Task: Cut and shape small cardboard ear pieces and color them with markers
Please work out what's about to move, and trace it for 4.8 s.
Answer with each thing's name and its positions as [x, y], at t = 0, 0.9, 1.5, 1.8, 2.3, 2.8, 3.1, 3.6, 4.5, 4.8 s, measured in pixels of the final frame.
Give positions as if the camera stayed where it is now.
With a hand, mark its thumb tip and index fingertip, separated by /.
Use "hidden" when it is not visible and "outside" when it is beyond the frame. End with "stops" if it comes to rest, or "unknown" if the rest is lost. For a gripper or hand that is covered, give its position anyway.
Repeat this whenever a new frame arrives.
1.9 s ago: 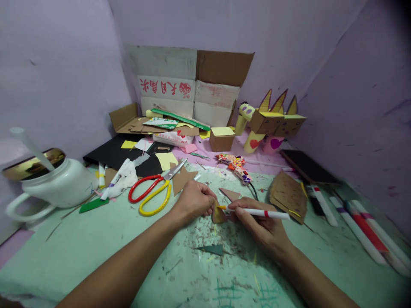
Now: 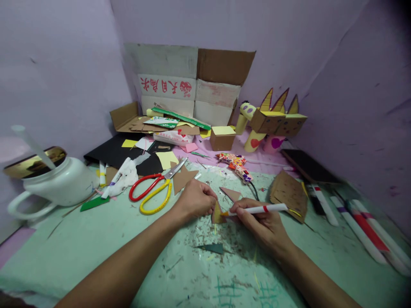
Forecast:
right hand: [236, 208]/[230, 213] [233, 210]/[227, 212] [233, 210]/[227, 214] [234, 209]/[228, 214] [234, 210]/[229, 216] [233, 210]/[229, 215] [231, 212]/[227, 218] [230, 214]/[224, 222] [234, 209]/[229, 217] [235, 206]/[230, 210]

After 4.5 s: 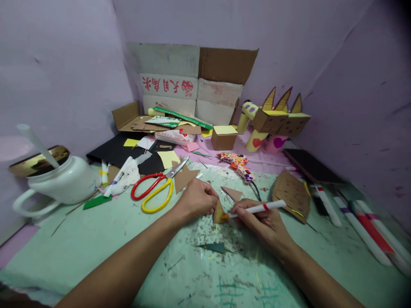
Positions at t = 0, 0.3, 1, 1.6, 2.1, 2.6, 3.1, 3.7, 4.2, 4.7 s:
white marker with red band and yellow tip: [255, 210] [257, 207] [255, 208] [256, 206] [255, 206] [254, 208] [271, 196] [253, 205] [269, 202] [280, 198]
small cardboard triangle colored yellow: [219, 214] [220, 215] [219, 214] [220, 215] [219, 215] [220, 214] [221, 213] [224, 212] [232, 202] [224, 205]
left hand: [213, 203]/[218, 202] [214, 203]/[219, 203] [213, 202]/[219, 202] [214, 204]/[219, 202] [214, 204]/[219, 202] [214, 204]/[219, 202] [214, 201]/[219, 201] [218, 199]/[223, 198] [227, 201]/[223, 204] [219, 204]/[219, 208]
right hand: [235, 208]/[231, 216] [237, 206]/[232, 209] [236, 208]/[232, 215] [237, 204]/[230, 206] [236, 204]/[230, 206] [234, 207]/[229, 210] [251, 191]/[241, 188] [234, 214]/[238, 202] [239, 202]/[252, 194] [258, 188]/[247, 184]

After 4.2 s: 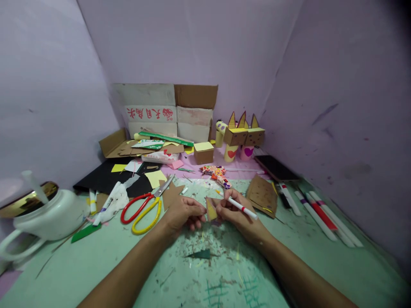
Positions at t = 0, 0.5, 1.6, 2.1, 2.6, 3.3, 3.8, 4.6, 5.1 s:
white marker with red band and yellow tip: [238, 205] [246, 200] [232, 215] [235, 213] [234, 214] [231, 214] [252, 202] [286, 183] [271, 187]
small cardboard triangle colored yellow: [211, 210] [208, 215] [208, 217] [208, 217] [209, 217] [209, 217] [231, 214] stops
left hand: [207, 210]/[205, 213] [203, 214]/[203, 218] [199, 219]/[203, 222] [198, 219]/[203, 222] [198, 219]/[203, 222] [199, 220]/[203, 222] [210, 217]/[209, 220] [206, 205]/[209, 191] [208, 203]/[210, 203]
right hand: [216, 209]/[226, 201] [229, 195]/[222, 193] [214, 215]/[214, 223] [216, 213]/[215, 221] stops

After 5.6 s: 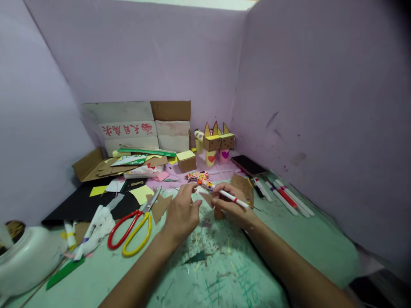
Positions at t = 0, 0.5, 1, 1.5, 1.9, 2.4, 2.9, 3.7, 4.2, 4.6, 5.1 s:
white marker with red band and yellow tip: [231, 198] [211, 208] [212, 202] [222, 202] [222, 206] [224, 205] [215, 209] [232, 193] [221, 207] [220, 209] [219, 210]
small brown cardboard triangle: [208, 198] [189, 212] [186, 218] [191, 220] [194, 225] [194, 226] [197, 224] [194, 220] stops
left hand: [199, 203]/[202, 192] [189, 212]/[188, 214] [188, 217]/[186, 222] [191, 222]/[191, 222] [192, 228]/[197, 227] [191, 229]/[196, 228] [197, 227]/[202, 227] [194, 227]/[200, 222] [195, 225]/[198, 218] stops
right hand: [212, 201]/[214, 194] [192, 213]/[200, 204] [199, 200]/[198, 194] [208, 200]/[206, 207] [208, 206]/[205, 212] [208, 205]/[206, 208] [201, 217]/[199, 205] [218, 188]/[210, 193] [203, 206]/[204, 211] [203, 209]/[203, 213] [202, 211]/[203, 217]

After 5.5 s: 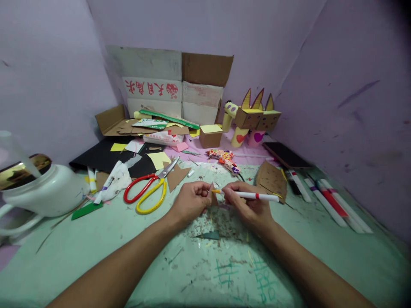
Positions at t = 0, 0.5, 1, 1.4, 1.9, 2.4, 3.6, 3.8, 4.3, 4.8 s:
left hand: [215, 202]/[218, 196] [214, 202]/[218, 196] [214, 202]/[218, 195] [217, 200]/[219, 195] [211, 203]/[221, 195] [210, 203]/[219, 196] [207, 205]/[220, 194] [210, 203]/[220, 195] [208, 203]/[220, 193] [206, 204]/[220, 194]

